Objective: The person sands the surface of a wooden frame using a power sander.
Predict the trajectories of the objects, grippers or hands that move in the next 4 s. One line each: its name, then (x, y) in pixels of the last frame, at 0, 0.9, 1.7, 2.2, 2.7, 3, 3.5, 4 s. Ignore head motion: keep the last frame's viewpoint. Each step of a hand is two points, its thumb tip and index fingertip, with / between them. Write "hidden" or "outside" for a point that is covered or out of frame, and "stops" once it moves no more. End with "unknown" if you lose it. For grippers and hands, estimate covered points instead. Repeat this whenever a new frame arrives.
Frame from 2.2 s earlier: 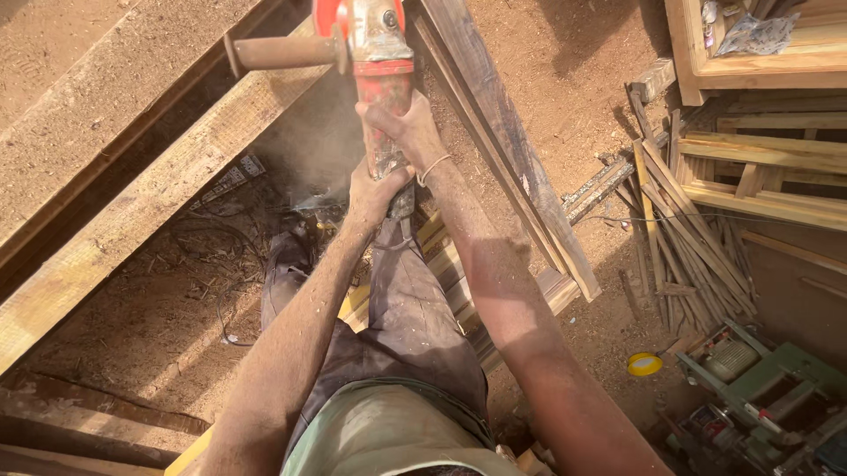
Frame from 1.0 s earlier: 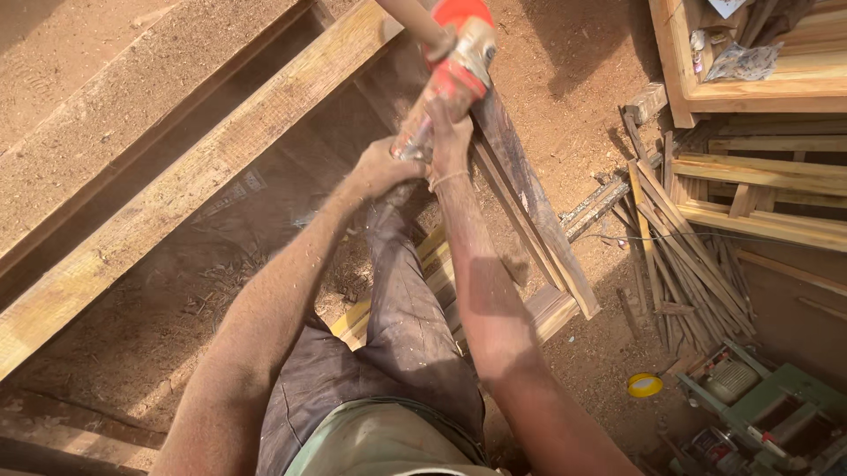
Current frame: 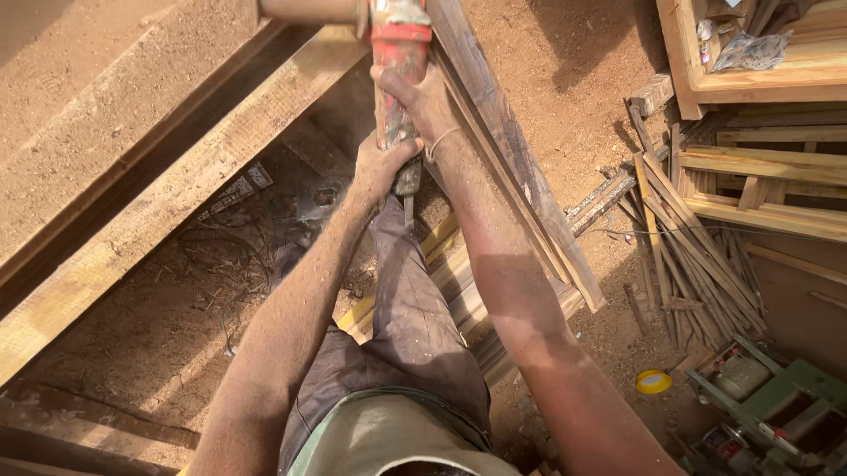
red angle grinder sander: (400, 50) (478, 132) (357, 94) (397, 51) (361, 104) (404, 70) (134, 306) (286, 176)
left hand: (417, 150)/(413, 139) (453, 209)/(447, 198) (377, 188)/(372, 173) (412, 149)/(405, 139) (409, 183)/(403, 166) (432, 157)/(421, 146) (218, 347)/(213, 323) (343, 247)/(340, 230)
right hand: (382, 82)/(392, 73) (458, 145)/(458, 143) (334, 129)/(346, 111) (368, 85)/(379, 78) (355, 140)/(363, 117) (378, 102)/(385, 102) (131, 349)/(146, 297) (274, 218)/(288, 189)

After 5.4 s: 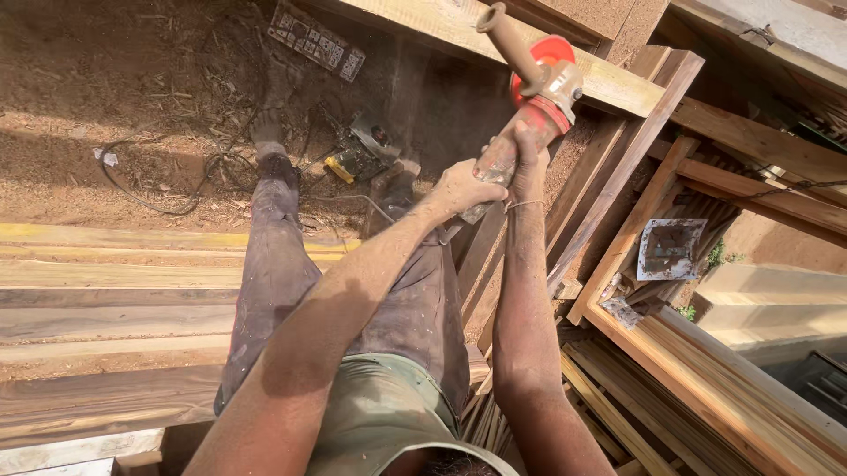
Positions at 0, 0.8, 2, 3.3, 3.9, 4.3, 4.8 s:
red angle grinder sander: (536, 119) (231, 15) (304, 16) (377, 5) (318, 15) (417, 67) outside
left hand: (499, 190)/(487, 173) (286, 129)/(286, 104) (339, 129)/(336, 112) (366, 117)/(358, 98) (340, 136)/(337, 121) (385, 158)/(379, 138) outside
right hand: (515, 121)/(506, 126) (209, 56)/(252, 21) (289, 46)/(317, 18) (346, 25)/(357, 19) (292, 53)/(315, 38) (392, 70)/(393, 78) outside

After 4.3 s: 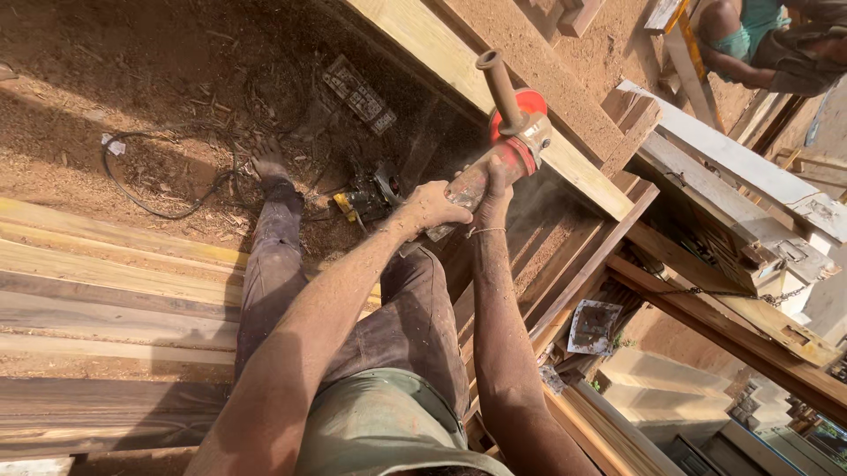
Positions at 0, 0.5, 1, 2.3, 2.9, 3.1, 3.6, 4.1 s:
red angle grinder sander: (507, 160) outside (458, 139) (541, 152) outside outside outside outside
left hand: (466, 218)/(452, 200) (212, 63)/(211, 50) (419, 208)/(416, 194) (488, 207)/(474, 193) outside outside (125, 16)/(148, 7) outside
right hand: (494, 158)/(480, 161) outside (432, 139)/(434, 139) (527, 146)/(511, 152) outside outside outside outside

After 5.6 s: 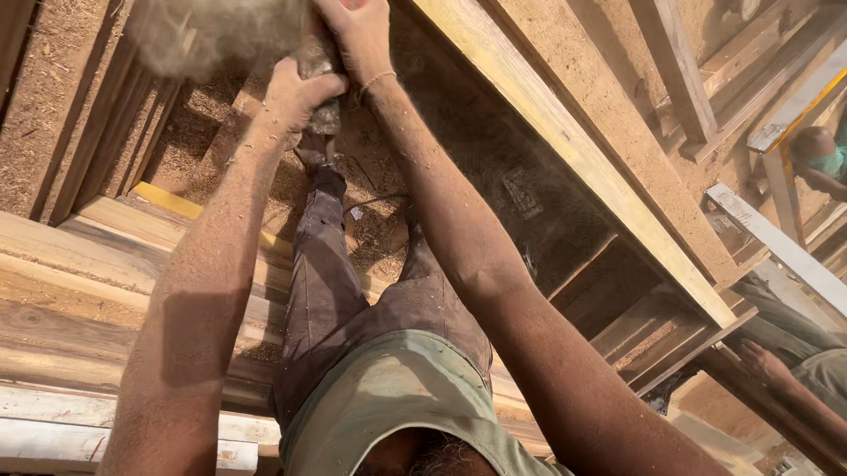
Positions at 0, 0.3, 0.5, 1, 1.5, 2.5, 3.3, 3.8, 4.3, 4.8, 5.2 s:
red angle grinder sander: (322, 26) (294, 13) (473, 102) outside outside outside outside outside outside outside outside
left hand: (337, 88)/(321, 72) (314, 74)/(302, 62) (434, 185)/(430, 170) (344, 89)/(344, 68) outside outside (158, 13)/(181, 3) outside outside outside outside
right hand: outside outside (449, 111)/(456, 111) outside outside outside outside outside outside unknown

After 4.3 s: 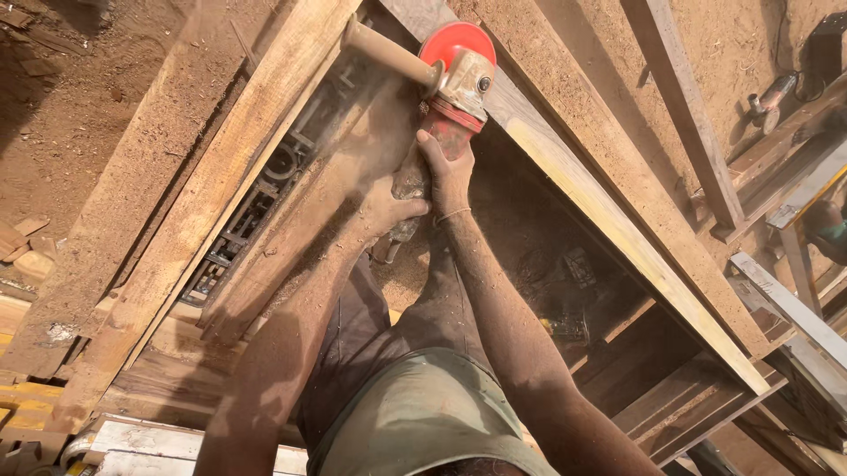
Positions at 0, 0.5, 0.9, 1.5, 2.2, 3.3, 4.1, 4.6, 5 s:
red angle grinder sander: (450, 128) (354, 26) (497, 181) (374, 32) (429, 113) (611, 253) outside (402, 31) outside
left hand: (421, 201)/(411, 179) (358, 112)/(329, 93) (459, 242)/(455, 216) (380, 137)/(358, 124) (410, 193)/(405, 182) (566, 291)/(552, 272) (407, 52)/(387, 59) (442, 124)/(430, 114) (427, 88)/(424, 89)

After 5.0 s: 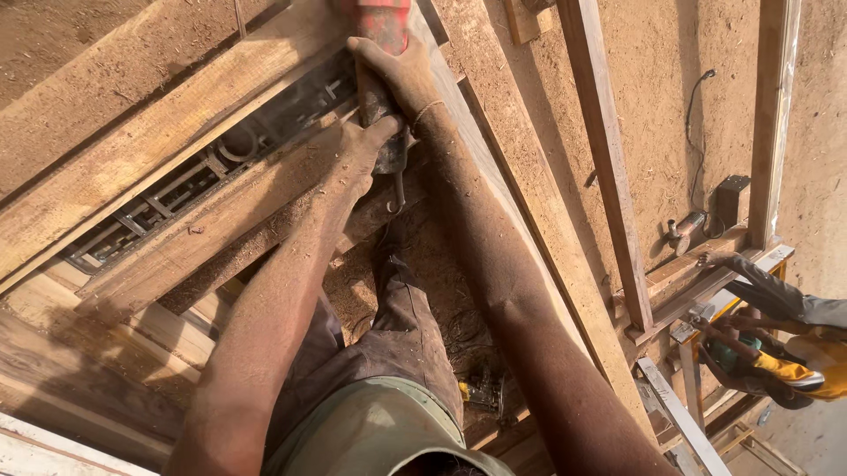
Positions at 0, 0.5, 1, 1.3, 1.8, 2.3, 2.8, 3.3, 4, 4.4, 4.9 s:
red angle grinder sander: (381, 24) (408, 13) (352, 69) (350, 57) (415, 10) (404, 125) (466, 236) (486, 263) (494, 237) (434, 95) (319, 81)
left hand: (398, 124)/(396, 126) (409, 124)/(408, 125) (382, 158)/(373, 152) (373, 154)/(376, 152) (413, 109)/(412, 112) (398, 210)/(393, 203) (423, 290)/(420, 273) (463, 318)/(462, 300) (456, 291)/(452, 271) (413, 184)/(408, 172) (358, 169)/(357, 159)
right hand: (358, 49)/(377, 41) (371, 47)/(391, 42) (326, 94)/(347, 80) (321, 85)/(346, 73) (380, 28)/(397, 29) (381, 147)/(398, 136) (450, 237)/(457, 231) (480, 275)/(486, 260) (477, 241)/(481, 234) (411, 112)/(419, 107) (294, 111)/(315, 88)

